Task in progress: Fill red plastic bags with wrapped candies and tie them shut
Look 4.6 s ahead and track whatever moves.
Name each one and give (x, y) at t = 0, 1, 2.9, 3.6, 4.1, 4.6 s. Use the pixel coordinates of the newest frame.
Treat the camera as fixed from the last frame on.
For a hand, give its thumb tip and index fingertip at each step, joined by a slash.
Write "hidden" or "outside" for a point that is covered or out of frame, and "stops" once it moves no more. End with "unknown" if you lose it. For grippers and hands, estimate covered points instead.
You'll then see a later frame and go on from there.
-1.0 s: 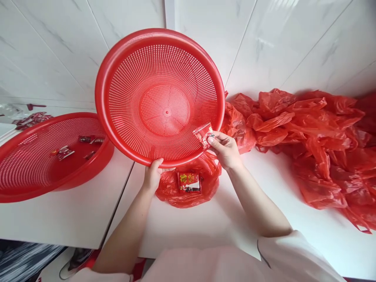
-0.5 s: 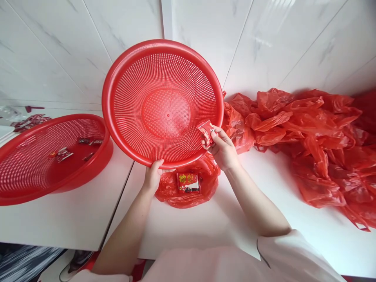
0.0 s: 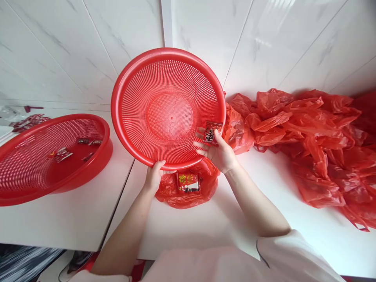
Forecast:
red plastic colander basket: (169, 110) (148, 104) (236, 37) hidden outside (20, 184)
red plastic colander basket: (53, 158) (53, 158) (82, 131) (123, 128) (147, 127) (147, 127)
small red candy packet: (213, 133) (202, 145) (192, 168) stops
red and white candy packet: (63, 154) (63, 154) (103, 121) (140, 123) (160, 123) (160, 123)
small dark red candy: hidden hidden (121, 123) (156, 127) (174, 128) (174, 128)
small dark red and silver candy: hidden hidden (106, 146) (137, 144) (153, 143) (153, 143)
left hand: (165, 160)/(166, 154) (156, 156)/(156, 152) (105, 162)/(93, 159) unknown
right hand: (213, 130)/(202, 130) (202, 155)/(198, 149) (254, 129)/(265, 118) (139, 217)/(135, 197) (84, 203)/(88, 184) (142, 188)/(135, 179)

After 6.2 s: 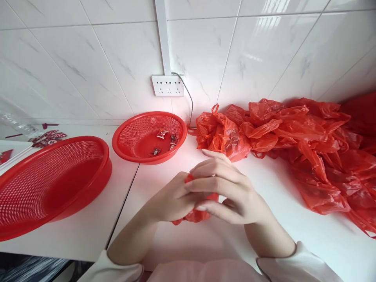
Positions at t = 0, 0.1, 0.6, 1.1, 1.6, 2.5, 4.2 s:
red plastic bag: (196, 202) (192, 196) (182, 188) (188, 178) (192, 176) (192, 178) outside
left hand: (211, 191)/(209, 199) (200, 169)/(199, 185) (193, 165)/(194, 165) (181, 162)/(190, 168) (177, 160)/(174, 164) (165, 164)/(156, 172) (160, 154)/(160, 153)
right hand: (204, 194)/(191, 187) (211, 177)/(192, 168) (213, 194)/(204, 199) (200, 160)/(190, 145) (217, 142)/(214, 140) (243, 159)/(238, 155) (345, 139)/(343, 133)

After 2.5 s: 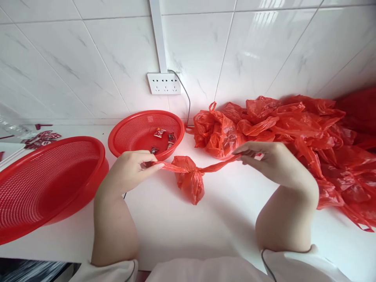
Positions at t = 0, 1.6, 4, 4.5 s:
red plastic bag: (190, 178) outside hidden hidden
left hand: (162, 164)/(153, 172) (157, 154)/(157, 153) (183, 150)/(189, 157) (195, 168)/(197, 171)
right hand: (240, 157)/(235, 154) (340, 136)/(338, 130) (220, 176)/(224, 177) (215, 183)/(215, 191)

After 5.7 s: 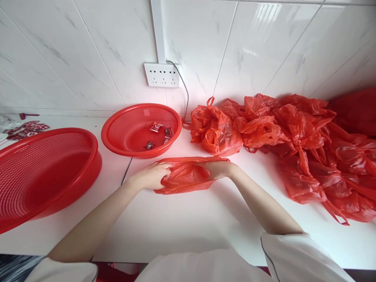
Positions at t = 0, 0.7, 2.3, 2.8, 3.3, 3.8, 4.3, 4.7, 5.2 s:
red plastic colander basket: (142, 131) (142, 131) (159, 105) (158, 105) (157, 105) (160, 101) (154, 100) (154, 103) (173, 106)
red and white candy packet: (156, 128) (156, 128) (179, 147) (190, 157) (193, 153) (193, 153) (188, 161) (185, 174) (185, 174)
small orange-red candy: hidden hidden (182, 135) (183, 141) (183, 146) (182, 148) (181, 146) (180, 146) (185, 150)
dark red candy with white edges: hidden hidden (171, 143) (177, 140) (182, 138) (183, 138) (180, 137) (178, 138) (185, 142)
small dark red candy: (168, 132) (168, 132) (191, 128) (191, 128) (192, 129) (194, 129) (190, 128) (188, 129) (197, 137)
small dark red and silver candy: (149, 146) (149, 146) (166, 142) (168, 144) (170, 145) (170, 144) (167, 143) (166, 144) (172, 148)
left hand: (166, 183)/(166, 183) (173, 187)/(179, 162) (168, 160)/(165, 154) unknown
right hand: (204, 174)/(197, 167) (199, 187)/(192, 159) (198, 157)/(192, 152) (189, 162)/(182, 156) (195, 152)/(189, 148) (194, 153)/(192, 151) (191, 164)/(187, 152) (189, 165)/(186, 162) (186, 165)/(180, 158)

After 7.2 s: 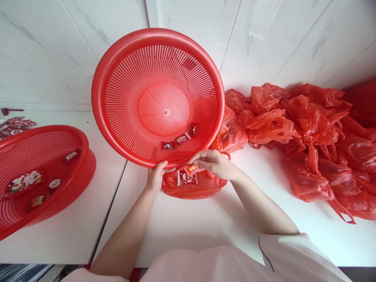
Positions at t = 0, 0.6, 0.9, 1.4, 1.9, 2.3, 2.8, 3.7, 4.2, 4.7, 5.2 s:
red plastic colander basket: (159, 99) (168, 91) (188, 102) (162, 96) (170, 99) (168, 100) (194, 105) (164, 99) (161, 96) (206, 102) (172, 96)
dark red candy with white edges: (182, 139) (187, 139) (192, 152) (201, 154) (198, 154) (202, 178) (204, 181) stops
small dark red candy: (193, 129) (200, 130) (206, 139) (186, 139) (187, 142) (187, 141) (190, 147) (197, 159) (200, 170) stops
small dark red and silver candy: (169, 146) (173, 145) (178, 150) (172, 146) (174, 148) (173, 148) (184, 152) (172, 146) (171, 145) (188, 158) (191, 165)
left hand: (167, 161)/(164, 151) (173, 164)/(169, 154) (177, 167)/(174, 157) (169, 162)/(164, 152) (171, 163)/(167, 155) (170, 162)/(167, 155) (177, 167)/(176, 159) (167, 161)/(163, 152) (168, 161)/(163, 152) (182, 169)/(183, 167) (171, 162)/(168, 155)
right hand: (195, 162)/(187, 161) (194, 157)/(190, 146) (190, 168)/(187, 148) (201, 155)/(201, 147) (201, 158)/(198, 149) (205, 175)/(198, 174) (194, 164)/(192, 149) (200, 167)/(196, 156) (203, 157)/(202, 158) (189, 172)/(184, 154) (195, 159)/(185, 164)

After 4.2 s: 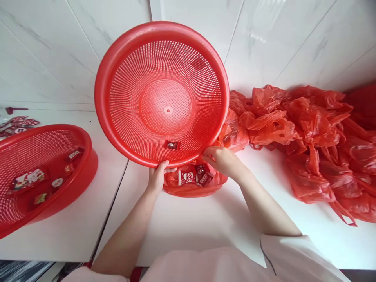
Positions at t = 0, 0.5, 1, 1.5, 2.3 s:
red plastic colander basket: (163, 96) (206, 102) (175, 97) (149, 92) (138, 112)
small dark red and silver candy: (172, 145) (189, 158) (192, 164) (195, 181) (176, 165)
left hand: (169, 161)/(165, 152) (183, 169)/(184, 167) (172, 162)/(169, 154) (166, 158)/(160, 150) (144, 151)/(145, 150)
right hand: (204, 157)/(203, 158) (190, 172)/(185, 154) (196, 159)/(186, 164) (193, 176)/(192, 182) (207, 155)/(202, 156)

